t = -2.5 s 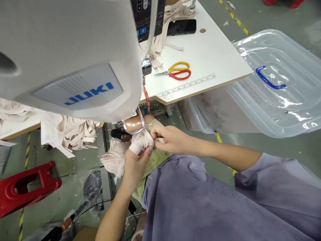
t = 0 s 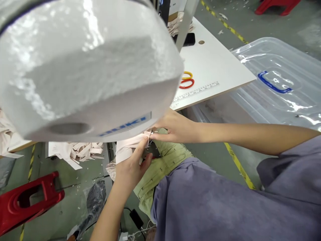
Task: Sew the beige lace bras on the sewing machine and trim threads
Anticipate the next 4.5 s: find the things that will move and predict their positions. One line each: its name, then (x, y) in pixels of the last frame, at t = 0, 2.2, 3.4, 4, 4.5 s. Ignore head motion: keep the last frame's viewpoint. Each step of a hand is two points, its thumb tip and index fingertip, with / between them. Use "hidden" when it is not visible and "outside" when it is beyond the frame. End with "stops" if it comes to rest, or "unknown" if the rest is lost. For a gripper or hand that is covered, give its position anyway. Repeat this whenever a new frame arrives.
beige lace bra: (130, 147) (150, 141) (154, 148) (160, 158) (154, 150)
left hand: (149, 156)/(145, 139) (153, 145)/(142, 130) (181, 165)/(156, 145) (157, 147)/(164, 159) (153, 150)/(158, 158)
right hand: (150, 134)/(146, 134) (141, 114)/(135, 108) (164, 141)/(162, 139) (163, 146)/(162, 148) (158, 151)/(153, 146)

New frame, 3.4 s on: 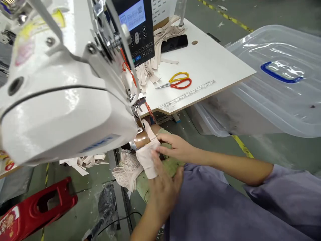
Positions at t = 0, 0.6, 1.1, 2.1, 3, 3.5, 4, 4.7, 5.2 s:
beige lace bra: (147, 154) (156, 163) (150, 155) (154, 160) (147, 162) (152, 162) (148, 159) (147, 166) (161, 151)
red and yellow scissors: (176, 82) (176, 82) (176, 82) (173, 88) (178, 161) (180, 158) (168, 160) (172, 107) (170, 95)
left hand: (176, 169)/(149, 151) (152, 153)/(160, 164) (148, 156)/(154, 163) (150, 158)/(153, 165) (146, 159)/(151, 164) (143, 161)/(146, 167) (143, 159)/(147, 165) (146, 165)/(151, 165) (156, 170)/(154, 156)
right hand: (155, 148)/(155, 145) (158, 151)/(159, 153) (153, 156)/(149, 151) (175, 86)/(169, 85) (180, 169)/(172, 159) (181, 165)/(172, 156) (170, 169)/(161, 159) (165, 122)/(161, 112) (161, 137)/(165, 140)

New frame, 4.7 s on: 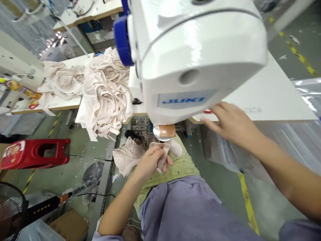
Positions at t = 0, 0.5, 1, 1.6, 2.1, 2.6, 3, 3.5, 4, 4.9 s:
beige lace bra: (166, 151) (182, 145) (173, 145) (153, 136) (153, 137) (155, 135) (158, 134) (164, 130) (170, 130) (194, 153)
red and yellow scissors: (207, 111) (211, 98) (215, 86) stops
left hand: (165, 149)/(169, 153) (172, 159)/(169, 148) (195, 192)/(162, 141) (170, 145)/(167, 128) (168, 144)/(165, 128) (166, 144)/(163, 128) (167, 143)/(164, 127) (173, 142)/(174, 125) (176, 146)/(162, 121) (193, 160)/(199, 163)
right hand: (200, 120)/(199, 109) (190, 132)/(191, 137) (187, 132)/(185, 136) unknown

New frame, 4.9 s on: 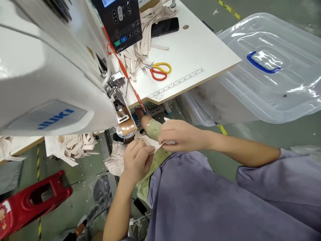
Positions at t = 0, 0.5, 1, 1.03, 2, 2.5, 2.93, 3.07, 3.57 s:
beige lace bra: (150, 144) (156, 142) (157, 135) (157, 134) hidden hidden hidden hidden hidden
beige lace bra: hidden hidden (113, 168) (114, 166) (171, 136) (155, 140) (153, 137) (154, 135) (150, 150)
beige bra straps: hidden hidden hidden hidden hidden (140, 59) (168, 147) (163, 133) (148, 137)
left hand: (153, 150)/(156, 151) (164, 156)/(142, 143) (128, 156)/(126, 154) (122, 159)/(121, 158) (153, 131)/(155, 135) (139, 141)/(140, 138) (161, 147)/(156, 137) (154, 145)/(159, 143) (152, 140)/(166, 147)
right hand: (161, 143)/(165, 146) (150, 141)/(151, 142) unknown

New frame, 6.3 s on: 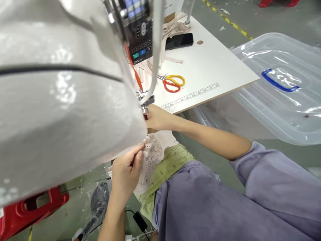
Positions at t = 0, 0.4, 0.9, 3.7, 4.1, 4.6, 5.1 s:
beige lace bra: (152, 153) (152, 152) (155, 150) (151, 148) (158, 155) (168, 167) (154, 169)
beige bra straps: hidden (141, 142) (141, 140) hidden (139, 146) (157, 149) (172, 151)
left hand: (140, 152)/(144, 145) (137, 154)/(141, 150) (140, 154)/(143, 149) (130, 152)/(124, 143) (145, 157)/(147, 168) (153, 190)/(155, 196) (121, 168)/(119, 163)

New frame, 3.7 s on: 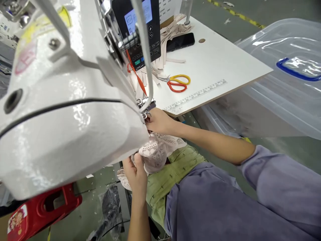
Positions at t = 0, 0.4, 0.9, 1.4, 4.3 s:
beige lace bra: (157, 150) (165, 158) (176, 169) (161, 171) (226, 223)
beige bra straps: hidden (145, 149) (163, 151) (178, 153) hidden
left hand: (136, 155)/(131, 146) (151, 159)/(155, 170) (162, 193)/(164, 199) (130, 171)/(127, 166) unknown
right hand: (144, 124)/(141, 122) (151, 124)/(155, 124) unknown

